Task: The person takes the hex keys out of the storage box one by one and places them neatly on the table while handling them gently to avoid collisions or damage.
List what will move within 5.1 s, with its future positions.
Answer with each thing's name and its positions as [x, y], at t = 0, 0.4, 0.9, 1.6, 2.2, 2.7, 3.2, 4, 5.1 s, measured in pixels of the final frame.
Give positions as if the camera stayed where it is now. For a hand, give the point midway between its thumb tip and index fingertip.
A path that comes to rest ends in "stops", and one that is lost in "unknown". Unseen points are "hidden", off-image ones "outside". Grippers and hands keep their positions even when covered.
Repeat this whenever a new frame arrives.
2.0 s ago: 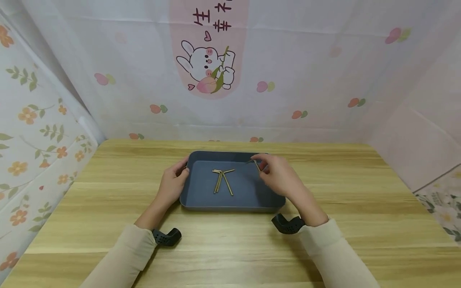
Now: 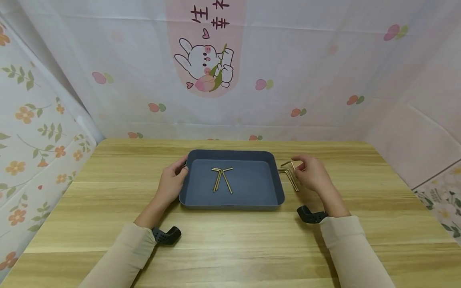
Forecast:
right hand: [297, 164] [299, 167] [297, 169] [296, 171] [295, 171] [289, 165] [265, 167] [234, 178] [225, 176]

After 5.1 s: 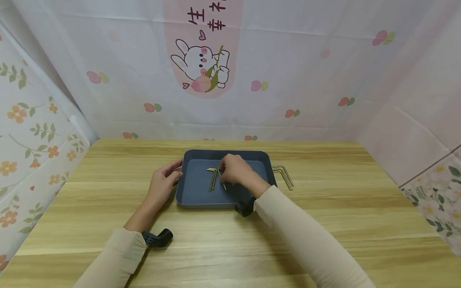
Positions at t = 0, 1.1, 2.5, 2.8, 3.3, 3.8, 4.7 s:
gold hex key: [222, 178] [222, 170] [269, 156] [279, 153] [288, 156] [290, 163] [289, 168]
right hand: [221, 175] [229, 174] [271, 158] [281, 153] [290, 154] [291, 160] [291, 164]

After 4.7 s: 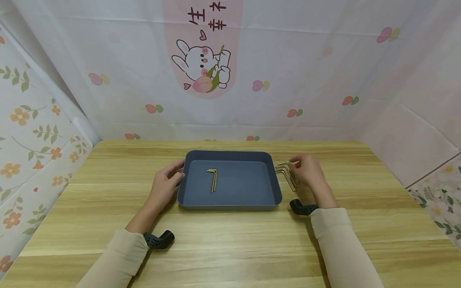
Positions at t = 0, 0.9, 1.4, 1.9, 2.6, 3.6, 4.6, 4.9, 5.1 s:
right hand: [294, 165] [292, 169] [291, 168] [290, 167] [270, 163] [227, 178] [214, 175] stops

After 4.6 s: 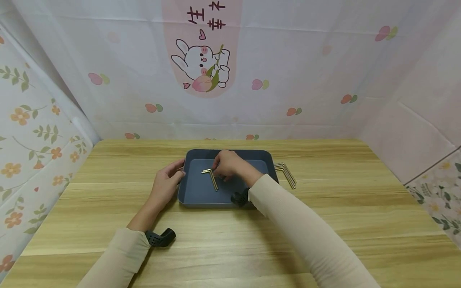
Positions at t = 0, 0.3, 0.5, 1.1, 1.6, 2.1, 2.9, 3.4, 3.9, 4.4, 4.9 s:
gold hex key: [214, 176] [215, 176] [215, 175] [215, 176] [216, 174] [219, 170] [249, 161] [270, 157] [285, 154] [290, 155] [290, 162]
right hand: [214, 174] [214, 175] [215, 174] [213, 173] [213, 172] [216, 167] [249, 160] [270, 155] [284, 152] [290, 153] [290, 157]

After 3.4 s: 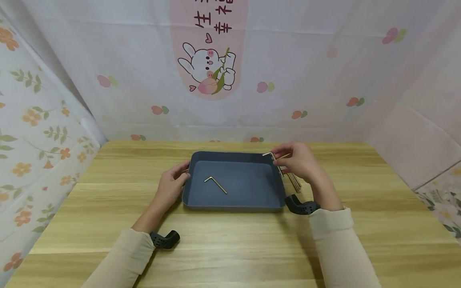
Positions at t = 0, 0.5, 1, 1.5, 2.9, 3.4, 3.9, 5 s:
gold hex key: [275, 160] [290, 156] [296, 158] [295, 165] [294, 171] [294, 172] hidden [294, 173]
right hand: [275, 158] [289, 154] [295, 155] [295, 160] [294, 166] [293, 165] [282, 159] [233, 173]

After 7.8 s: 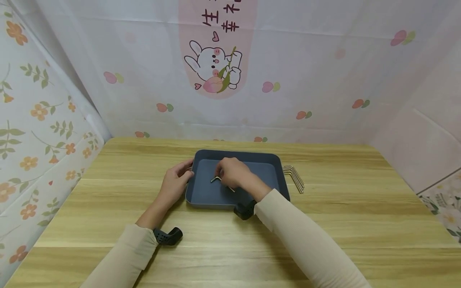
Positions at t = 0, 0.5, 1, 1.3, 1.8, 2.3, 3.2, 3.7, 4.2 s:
gold hex key: [222, 181] [231, 175] [255, 168] [265, 162] [280, 156] [293, 155] [295, 165] stops
right hand: [221, 180] [231, 175] [254, 167] [265, 161] [281, 154] [294, 153] [296, 163] stops

